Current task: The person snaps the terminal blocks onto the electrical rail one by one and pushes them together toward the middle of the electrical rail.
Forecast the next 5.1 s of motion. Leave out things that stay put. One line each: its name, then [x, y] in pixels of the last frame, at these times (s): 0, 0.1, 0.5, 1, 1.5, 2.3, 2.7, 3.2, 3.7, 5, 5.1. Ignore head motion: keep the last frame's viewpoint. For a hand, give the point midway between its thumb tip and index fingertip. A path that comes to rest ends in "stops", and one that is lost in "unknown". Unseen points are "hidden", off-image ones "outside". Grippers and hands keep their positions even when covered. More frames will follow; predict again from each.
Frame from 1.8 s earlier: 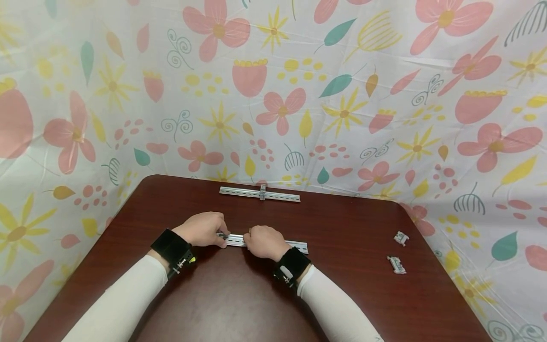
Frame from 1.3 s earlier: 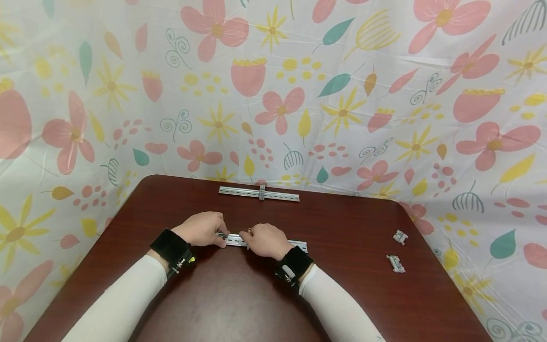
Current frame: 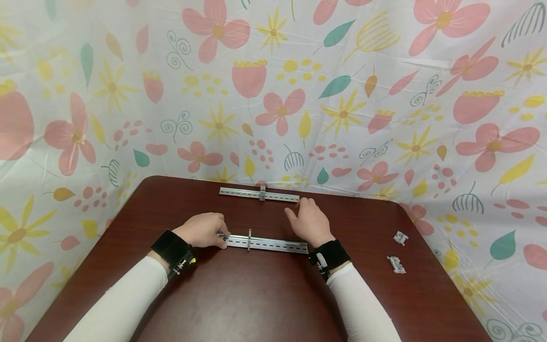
small grey terminal block: [401, 237] [401, 237] [401, 237] [401, 237] [401, 237] hidden hidden hidden hidden hidden [363, 225]
right hand: [300, 212] [303, 211] [316, 209] [340, 207] [366, 212] [393, 223] [393, 227] [394, 233] [397, 233] [376, 225] [373, 224]

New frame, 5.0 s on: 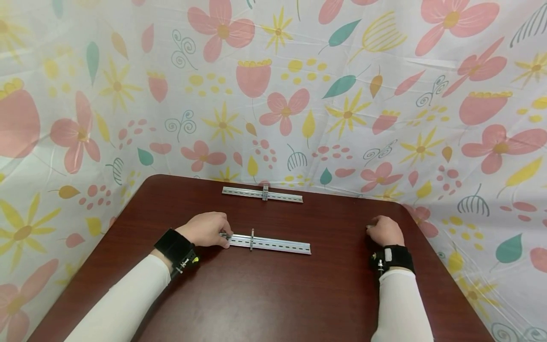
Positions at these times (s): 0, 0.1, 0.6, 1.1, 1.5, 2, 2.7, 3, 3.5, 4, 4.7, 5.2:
small grey terminal block: hidden [367, 226] [347, 214] [324, 211] [305, 213] [287, 218] [269, 224] [262, 227] [258, 230] stops
left hand: [237, 242] [237, 242] [237, 242] [237, 242] [237, 242] [242, 235] [259, 228] stops
right hand: [379, 226] [377, 225] [356, 214] [333, 212] [314, 214] [296, 214] [278, 220] [272, 223] [268, 226] [267, 227] [268, 231] [270, 232]

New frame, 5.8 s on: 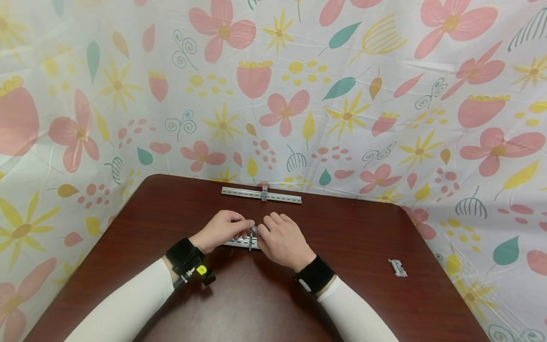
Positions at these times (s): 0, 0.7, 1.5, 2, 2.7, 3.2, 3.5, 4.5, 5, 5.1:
small grey terminal block: [256, 229] [263, 224] [268, 225] [265, 227] [261, 231] [259, 233] stops
left hand: [259, 230] [255, 226] [253, 239] [252, 243] stops
right hand: [270, 234] [274, 233] [280, 234] [275, 235] [269, 238] [268, 242] [267, 243] stops

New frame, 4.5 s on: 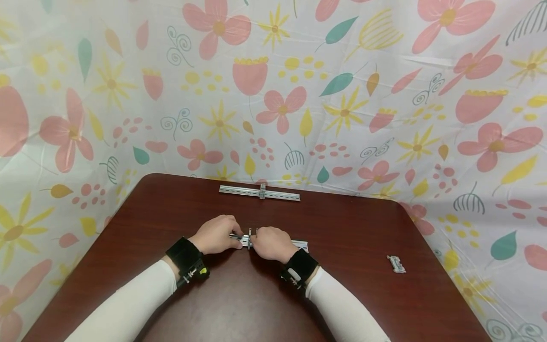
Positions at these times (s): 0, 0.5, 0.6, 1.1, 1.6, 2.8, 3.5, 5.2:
right hand: [263, 244] [263, 245] [263, 245] [263, 244] [264, 246] [313, 221] [372, 226] unknown

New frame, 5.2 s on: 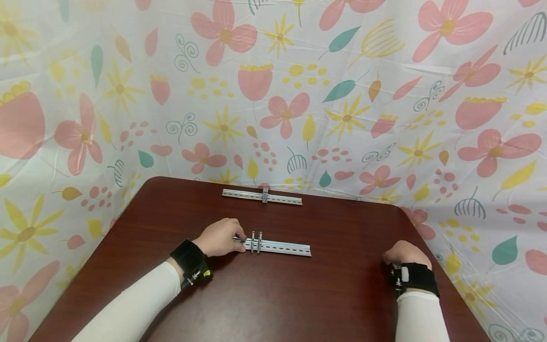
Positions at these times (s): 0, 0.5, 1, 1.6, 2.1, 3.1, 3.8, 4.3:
small grey terminal block: hidden hidden hidden [362, 233] [340, 225] [298, 222] [282, 223] [265, 224]
left hand: [254, 247] [253, 247] [253, 246] [254, 246] [254, 246] [254, 245] [257, 238] [263, 228]

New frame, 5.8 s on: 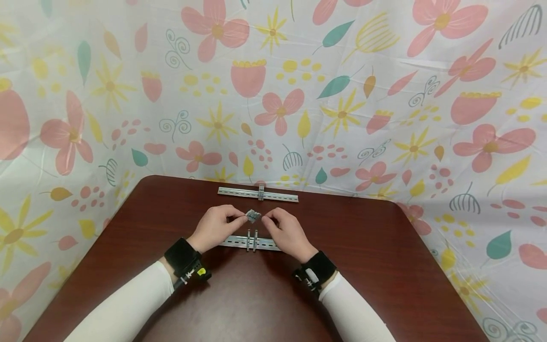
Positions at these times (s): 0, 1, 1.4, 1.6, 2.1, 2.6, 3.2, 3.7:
small grey terminal block: [253, 216] [258, 219] [259, 221] [261, 221] [265, 219] [269, 220] [269, 225] [267, 232]
left hand: [255, 220] [261, 224] [263, 227] [264, 227] [261, 229] [253, 238] [249, 243] [249, 245]
right hand: [271, 222] [270, 221] [269, 222] [270, 224] [277, 223] [283, 221] [281, 226] [280, 232]

